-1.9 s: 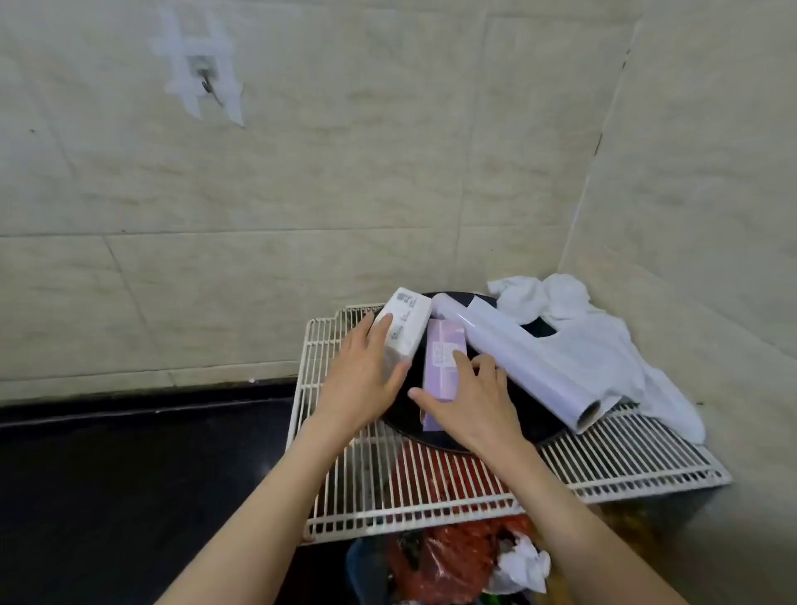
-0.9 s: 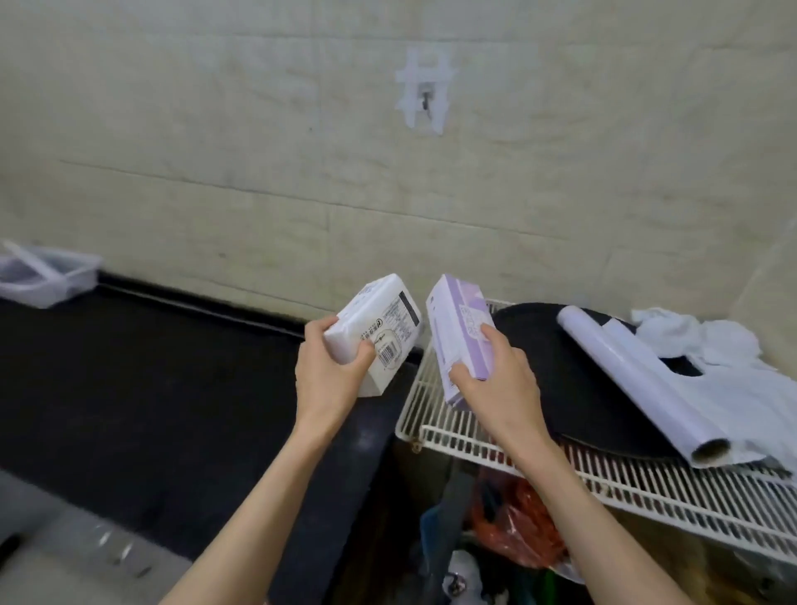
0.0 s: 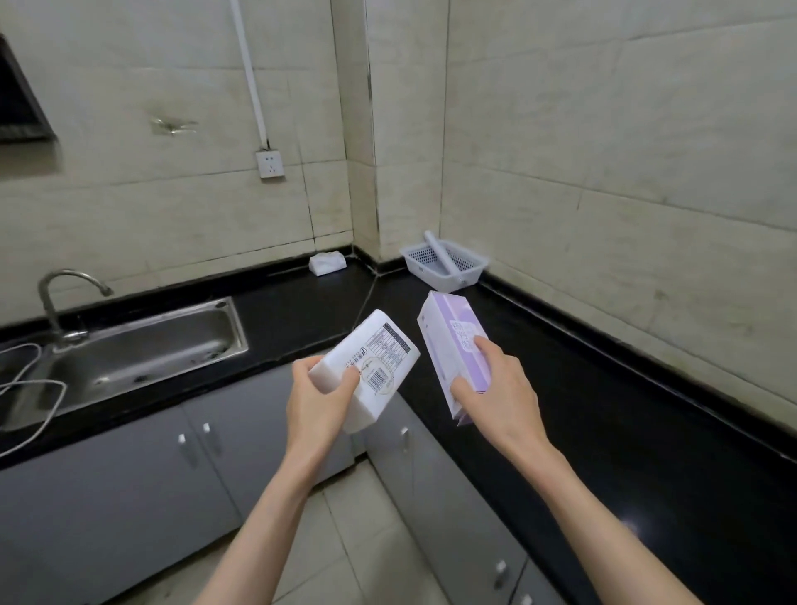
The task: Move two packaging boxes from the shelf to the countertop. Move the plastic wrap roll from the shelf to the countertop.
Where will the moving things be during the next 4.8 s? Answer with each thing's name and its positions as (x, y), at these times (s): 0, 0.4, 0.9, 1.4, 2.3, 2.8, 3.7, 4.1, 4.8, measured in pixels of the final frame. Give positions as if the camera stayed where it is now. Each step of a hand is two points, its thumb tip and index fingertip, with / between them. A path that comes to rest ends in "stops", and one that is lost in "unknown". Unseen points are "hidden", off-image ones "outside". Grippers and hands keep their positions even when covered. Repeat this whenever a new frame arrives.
white rectangular tissue pack: (366, 369) (350, 311) (357, 290) (362, 277) stops
purple cardboard box: (455, 354) (411, 296) (404, 279) (397, 282) (400, 289) stops
left hand: (352, 366)/(333, 362) (339, 305)/(327, 301) (347, 281)/(339, 281) (355, 272)/(349, 271) (402, 223)/(408, 208) (494, 256)/(539, 226) unknown
right hand: (458, 376)/(477, 329) (410, 305)/(425, 279) (401, 281)/(413, 268) (391, 286)/(402, 277) (424, 235)/(441, 222) (519, 300)/(571, 279) unknown

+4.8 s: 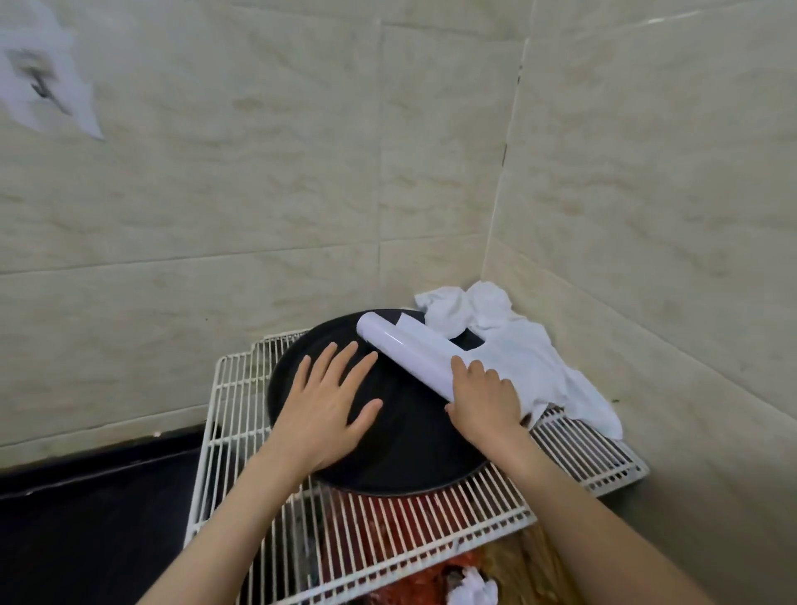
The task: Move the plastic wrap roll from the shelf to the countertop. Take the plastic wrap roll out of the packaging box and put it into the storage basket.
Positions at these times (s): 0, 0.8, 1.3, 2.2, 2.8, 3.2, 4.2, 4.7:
thick plastic wrap roll: (436, 367) outside hidden hidden hidden hidden hidden hidden
printed plastic wrap sleeve: (445, 368) outside hidden hidden hidden hidden hidden hidden
left hand: (378, 396)/(371, 345) outside unknown
right hand: (446, 397)/(456, 362) outside unknown

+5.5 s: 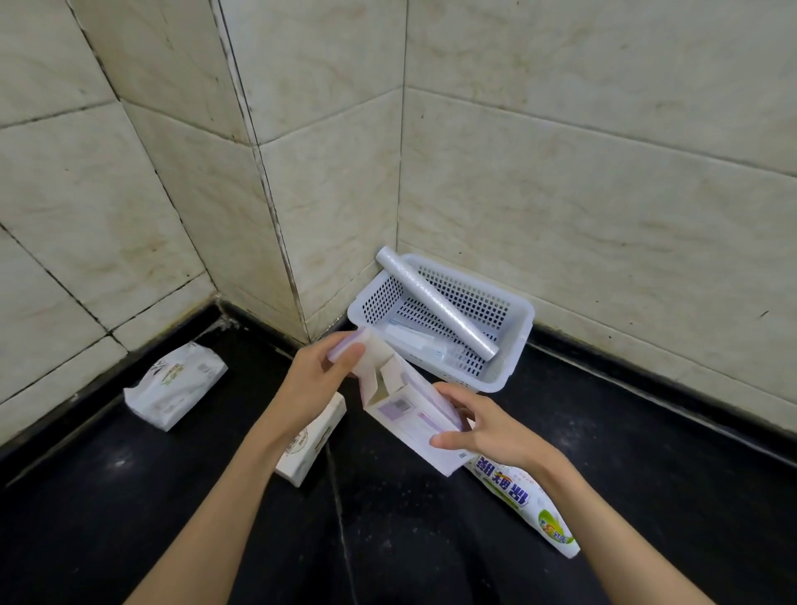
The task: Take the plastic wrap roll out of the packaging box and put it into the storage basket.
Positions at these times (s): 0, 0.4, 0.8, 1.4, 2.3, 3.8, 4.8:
purple cardboard box: (411, 405) (424, 398) (424, 398) (428, 397) (428, 399) (503, 299) (406, 443)
whitish bundle of plastic bags: hidden hidden hidden hidden (402, 375) (414, 313) (420, 337)
left hand: (364, 342)/(375, 329) (362, 350)/(371, 341) (385, 364)/(400, 360) (393, 376)/(406, 372) (409, 393)/(416, 350) (379, 300)/(385, 301) (382, 398)/(390, 375)
right hand: (427, 439)/(420, 392) (432, 434)/(430, 383) (436, 435)/(433, 385) (438, 437)/(438, 386) (444, 443)/(440, 391) (498, 324)/(523, 301) (407, 467)/(430, 433)

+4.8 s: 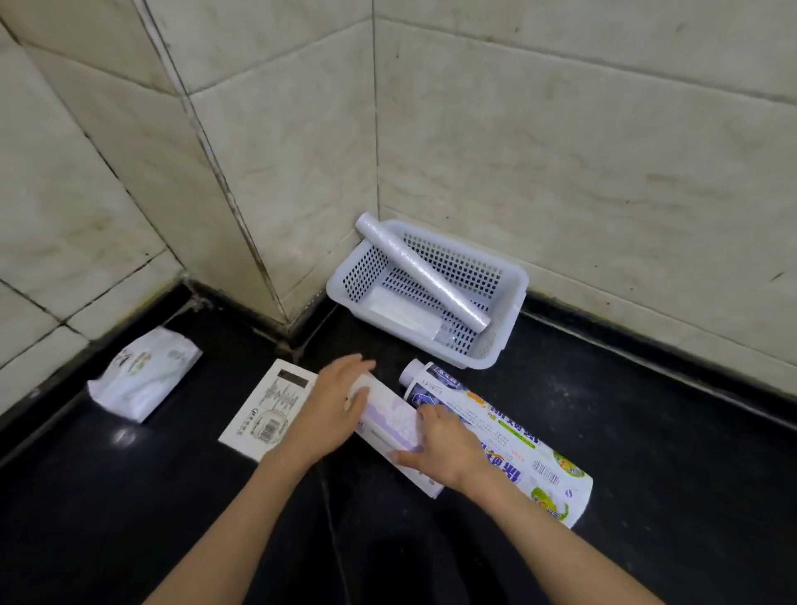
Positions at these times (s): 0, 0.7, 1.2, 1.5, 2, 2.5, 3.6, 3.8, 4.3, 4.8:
purple cardboard box: (392, 428) (383, 291) stops
thick plastic wrap roll: (492, 437) (483, 434) (440, 391) (361, 337) (325, 291) (411, 304) (415, 259) (419, 277) (426, 249) (428, 227)
printed plastic wrap sleeve: (501, 443) (492, 441) (463, 416) (512, 432) (466, 447) stops
thin plastic wrap roll: (422, 272) (422, 272) (422, 272) (422, 272) (422, 272) (422, 272) (422, 272) (422, 272) (435, 226) (410, 266)
left hand: (363, 383)/(372, 357) (397, 390)/(394, 374) (384, 317)/(381, 318) (277, 256)/(272, 270) (198, 225)/(214, 241) (325, 219)/(329, 234) (407, 243)/(408, 251) (405, 252)/(399, 254) (413, 241)/(408, 243) (374, 241)/(384, 231)
right hand: (393, 453)/(417, 415) (458, 433)/(468, 404) (444, 412)/(442, 374) (481, 429)/(490, 405) (482, 415)/(500, 378) (411, 338)/(424, 287) (421, 276)/(431, 261) (430, 266)/(435, 269) (442, 230)/(442, 225) (428, 284)/(434, 266)

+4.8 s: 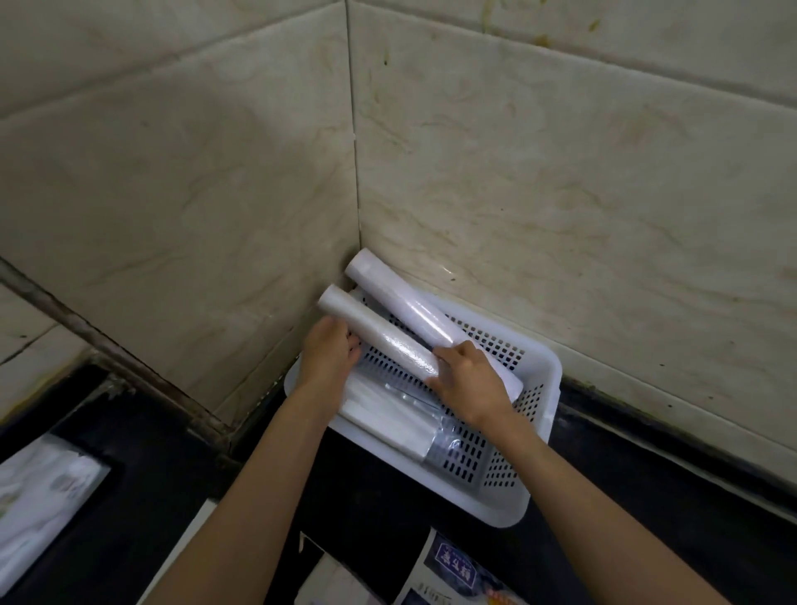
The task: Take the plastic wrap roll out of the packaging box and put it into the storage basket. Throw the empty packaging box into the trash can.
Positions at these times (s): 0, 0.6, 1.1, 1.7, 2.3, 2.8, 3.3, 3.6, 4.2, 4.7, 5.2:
white rectangular tissue pack: (184, 551) (184, 551) (184, 551) (184, 551) (184, 551) (184, 551) (184, 551) (184, 551) (184, 551) (230, 544) (167, 559)
thin plastic wrap roll: (401, 349) (408, 344) (418, 353) stops
whitish bundle of plastic bags: (390, 415) (398, 423) (373, 380) (358, 340) (372, 346) (392, 416) (378, 424) hidden hidden hidden hidden
clear bundle of zip bags: hidden hidden (396, 427) (383, 417) (485, 345) (459, 369) (406, 401) (377, 399) (371, 401) (393, 412) (393, 412)
left hand: (351, 321)/(365, 307) (376, 423)/(399, 390) (354, 368)/(360, 362) (337, 333)/(338, 327) (327, 347)/(334, 334) (386, 395)/(384, 387) (350, 373)/(356, 377) (334, 413)/(338, 394) (328, 445)/(337, 406) outside/(172, 597) outside/(86, 580)
right hand: (425, 375)/(433, 345) (446, 368)/(449, 366) (428, 397)/(414, 387) (387, 436)/(401, 411) (518, 380)/(515, 380) (466, 386)/(470, 375) (429, 417)/(428, 407) (397, 405)/(406, 375) (386, 433)/(376, 406) outside/(299, 584) outside/(146, 543)

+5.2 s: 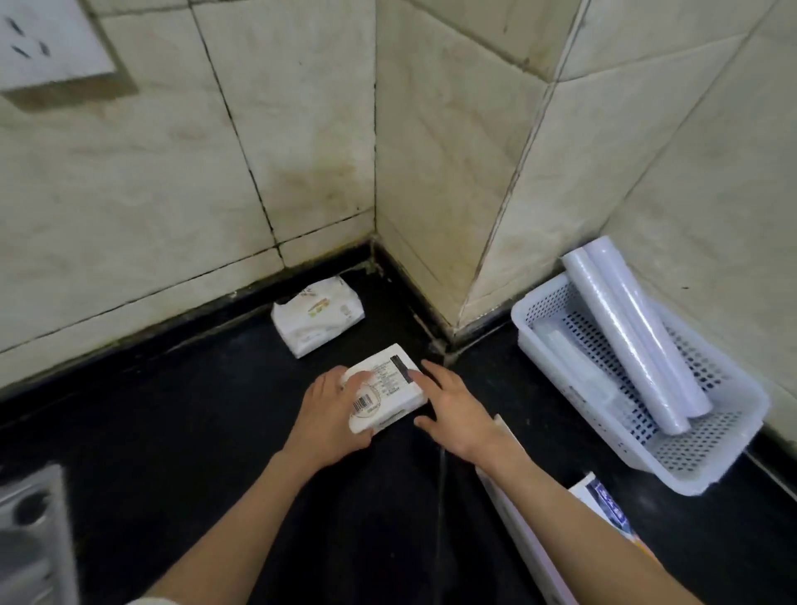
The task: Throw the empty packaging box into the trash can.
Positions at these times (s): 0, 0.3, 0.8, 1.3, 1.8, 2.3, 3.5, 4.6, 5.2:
white rectangular tissue pack: (380, 390) (359, 381) (360, 391) (354, 355) (353, 355) (348, 301) (335, 298) (335, 298) hidden
purple cardboard box: (523, 524) (523, 524) (523, 524) (523, 524) (523, 524) (523, 524) (523, 524) (511, 515) outside
printed plastic wrap sleeve: (616, 524) (616, 524) (616, 524) (616, 524) (616, 524) (616, 524) (616, 524) (650, 592) outside
crumpled white tissue pack: (318, 316) (318, 316) (318, 316) (319, 307) (316, 280) (323, 255) (334, 258) (334, 258) hidden
left hand: (374, 430)/(366, 368) (340, 372)/(342, 361) (354, 415)/(349, 370) (299, 332)/(294, 308) (288, 289)/(285, 286) (297, 277)/(295, 275) (408, 346)/(406, 294) (545, 566)/(584, 530) outside
right hand: (415, 416)/(408, 363) (366, 361)/(364, 314) (379, 408)/(361, 331) (359, 388)/(351, 336) (367, 366)/(351, 338) (357, 301)/(377, 274) (467, 358)/(485, 308) outside outside

